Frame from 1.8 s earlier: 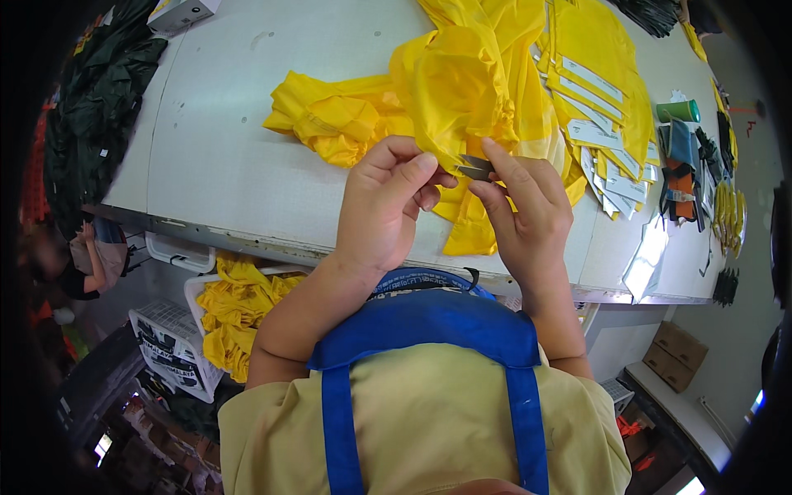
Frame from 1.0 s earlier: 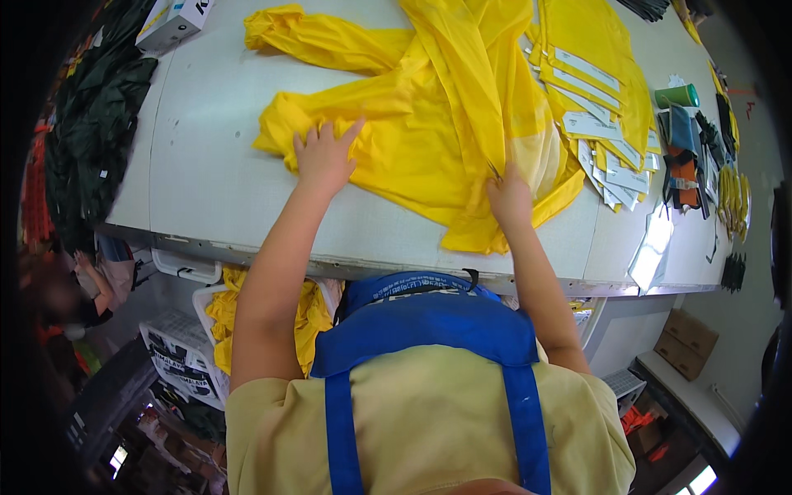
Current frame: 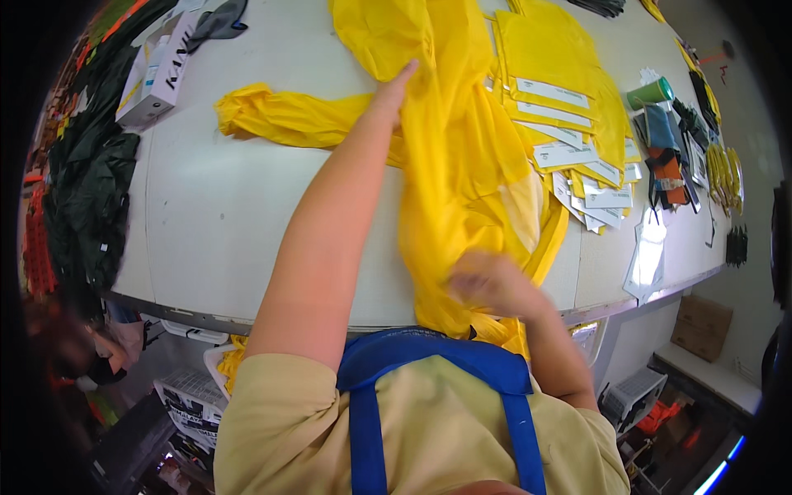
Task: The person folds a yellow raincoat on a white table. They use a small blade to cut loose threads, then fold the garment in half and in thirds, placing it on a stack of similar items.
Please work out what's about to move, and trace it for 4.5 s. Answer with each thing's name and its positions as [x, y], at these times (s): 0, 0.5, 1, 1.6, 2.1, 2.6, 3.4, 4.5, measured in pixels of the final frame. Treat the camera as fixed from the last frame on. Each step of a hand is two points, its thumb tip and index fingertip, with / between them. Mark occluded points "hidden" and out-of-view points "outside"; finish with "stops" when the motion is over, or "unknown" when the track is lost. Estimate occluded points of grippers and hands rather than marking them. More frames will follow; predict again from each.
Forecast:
yellow raincoat: [458, 155] [385, 134] [343, 216] [317, 279] [356, 222] [377, 231] [384, 229] [390, 198]
small metal thread snips: hidden hidden hidden hidden [488, 249] [496, 218] [445, 334] [524, 126]
left hand: [420, 65]/[422, 76] [189, 30]/[204, 21] [208, 332]/[213, 306] [170, 355]/[159, 326] [385, 270]/[369, 248] [449, 329]/[462, 313] [359, 252]/[350, 220] [381, 147]/[389, 131]
right hand: [474, 276]/[467, 264] [556, 215]/[572, 202] [678, 175]/[684, 158] [529, 297]/[522, 286] [478, 247]/[481, 229] [467, 237]/[476, 239] [447, 320]/[447, 315] [517, 139]/[525, 125]

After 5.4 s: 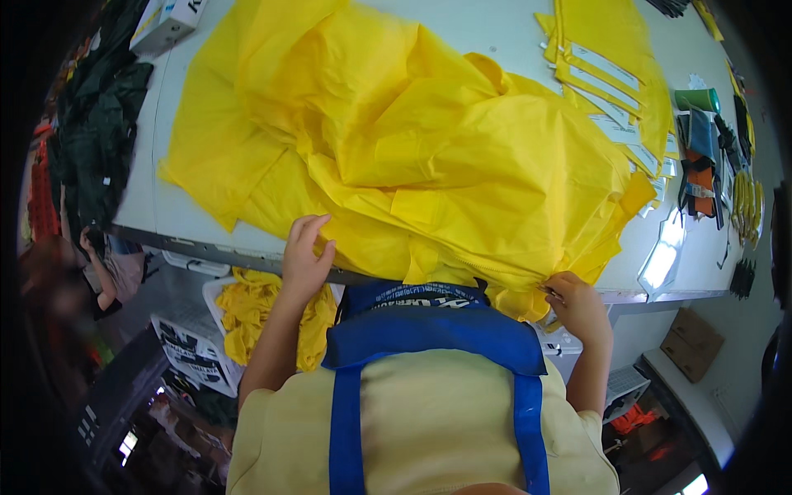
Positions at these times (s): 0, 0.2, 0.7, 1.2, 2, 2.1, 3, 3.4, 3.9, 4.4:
yellow raincoat: [408, 161] [395, 162] [375, 191] [377, 201] [374, 224] [374, 214] [368, 233] [371, 234] [370, 230] [375, 226]
small metal thread snips: [551, 292] [541, 234] [466, 240] [524, 238] [490, 235] [495, 247] [489, 284] [462, 280] [461, 280] [472, 268]
left hand: [331, 237]/[323, 206] [342, 212]/[347, 200] [342, 279]/[375, 216] [342, 296]/[376, 237] [368, 293]/[402, 243] [397, 284]/[404, 240] [379, 283]/[396, 234] [375, 281]/[406, 240] [376, 279]/[409, 245] [381, 286]/[395, 232]
right hand: [550, 294]/[551, 286] [528, 233]/[528, 223] [425, 248]/[444, 210] [499, 259]/[500, 237] [453, 254]/[461, 213] [459, 254]/[459, 228] [474, 292]/[478, 270] [464, 290]/[465, 272] [458, 290]/[459, 272] [463, 283]/[472, 250]

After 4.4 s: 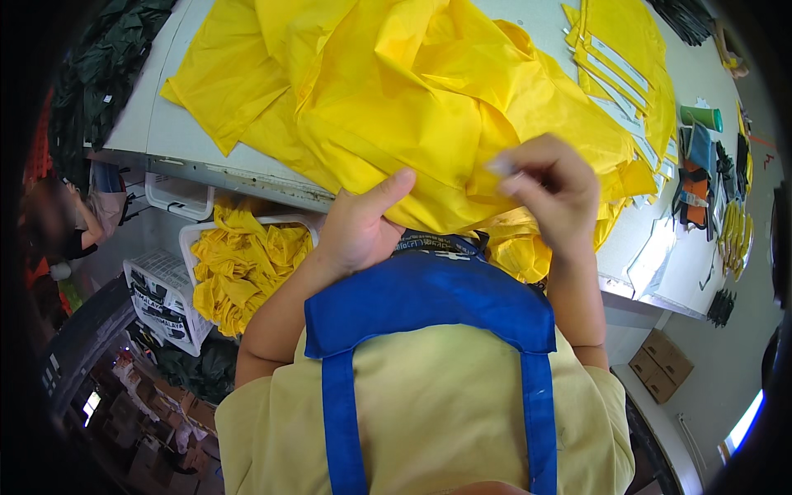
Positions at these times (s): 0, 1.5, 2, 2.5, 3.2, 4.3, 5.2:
yellow raincoat: [408, 111] [407, 107] [411, 120] [413, 115] [415, 78] [419, 72] [341, 86]
small metal thread snips: [502, 168] [591, 104] [573, 156] [574, 155] [652, 116] hidden hidden
left hand: [404, 171]/[422, 130] [393, 204]/[392, 175] [390, 233]/[385, 203] [353, 195]/[364, 188] [281, 86]/[295, 44] outside [361, 86]/[352, 84]
right hand: [491, 185]/[505, 149] [562, 107]/[559, 107] [558, 164]/[557, 157] [559, 172]/[564, 170] [641, 125]/[635, 120] [584, 11]/[587, 5] [361, 73]/[350, 68]

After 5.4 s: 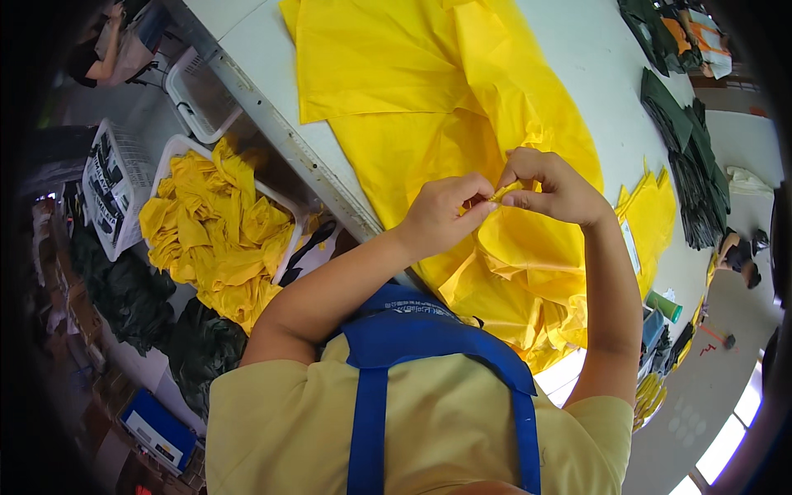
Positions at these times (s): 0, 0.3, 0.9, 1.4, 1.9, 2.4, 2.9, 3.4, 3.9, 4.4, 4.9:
yellow raincoat: [470, 167] [475, 174] [471, 172] [469, 177] [480, 180] [484, 181] [486, 186] [505, 190] [523, 190] [509, 213] [608, 258]
left hand: [490, 208]/[487, 199] [425, 126]/[425, 86] [372, 142]/[392, 135] [442, 194]/[437, 172] [468, 188]/[464, 161] [461, 177]/[453, 166] [445, 170]/[441, 165] [496, 215]/[500, 207] [495, 257]/[493, 243] [327, 94]/[361, 80] outside
right hand: [508, 204]/[506, 192] [586, 136]/[576, 129] [501, 208]/[504, 197] [460, 205]/[461, 200] [476, 219]/[473, 218] [465, 225]/[464, 218] [476, 227]/[473, 222] [518, 228]/[523, 210] [530, 200]/[548, 184] [587, 273]/[600, 273] [711, 356]/[709, 353]

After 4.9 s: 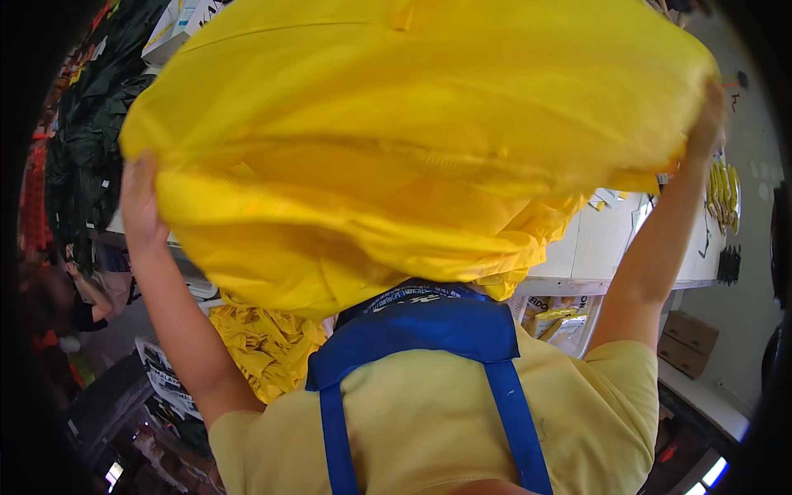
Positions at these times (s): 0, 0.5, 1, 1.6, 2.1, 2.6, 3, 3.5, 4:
yellow raincoat: [408, 136] [381, 165] [361, 159] [329, 168] [346, 156] [370, 190] [377, 185] [383, 184] [370, 182]
left hand: [148, 156]/[155, 137] [215, 140]/[206, 113] [226, 144]/[218, 114] [233, 163]/[225, 116] [160, 98]/[174, 73] [183, 174]/[171, 168] [458, 172]/[461, 153] [435, 189]/[430, 184] [430, 186]/[420, 179]
right hand: [707, 86]/[705, 87] [546, 200]/[560, 193] [459, 173]/[463, 146] [382, 201]/[376, 185] [429, 142]/[436, 152] [534, 199]/[533, 207] [518, 180]/[511, 181] [516, 178]/[512, 176] [525, 172]/[525, 167]

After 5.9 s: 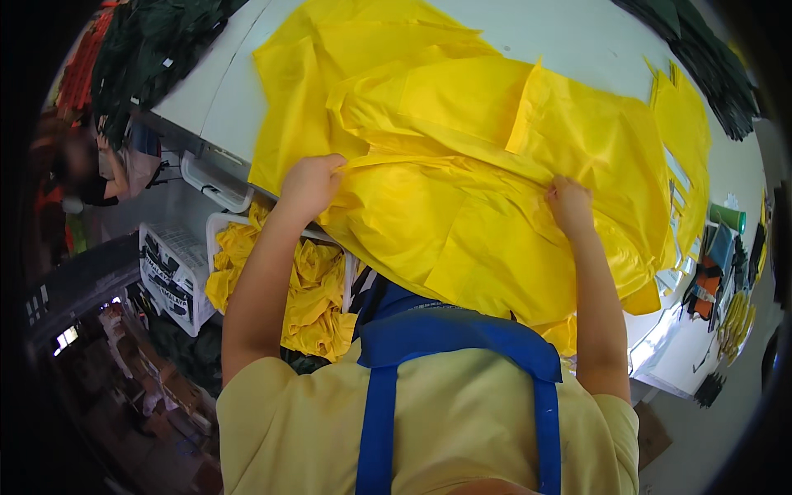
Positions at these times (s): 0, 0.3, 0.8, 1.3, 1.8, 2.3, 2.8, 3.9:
yellow raincoat: [458, 179] [445, 181] [439, 179] [416, 178] [465, 143] [494, 157] [501, 180] [508, 133]
left hand: [337, 173]/[339, 163] [344, 218]/[357, 189] [348, 187]/[354, 173] [350, 133]/[342, 131] [379, 183]/[352, 156] [328, 163]/[316, 135] [235, 140]/[240, 114] [289, 79]/[271, 76]
right hand: [541, 192]/[548, 187] [373, 211]/[364, 200] [366, 228]/[352, 222] [373, 180]/[367, 164] [386, 173]/[387, 160] [579, 230]/[608, 223] [641, 294]/[650, 281] [630, 214]/[620, 205]

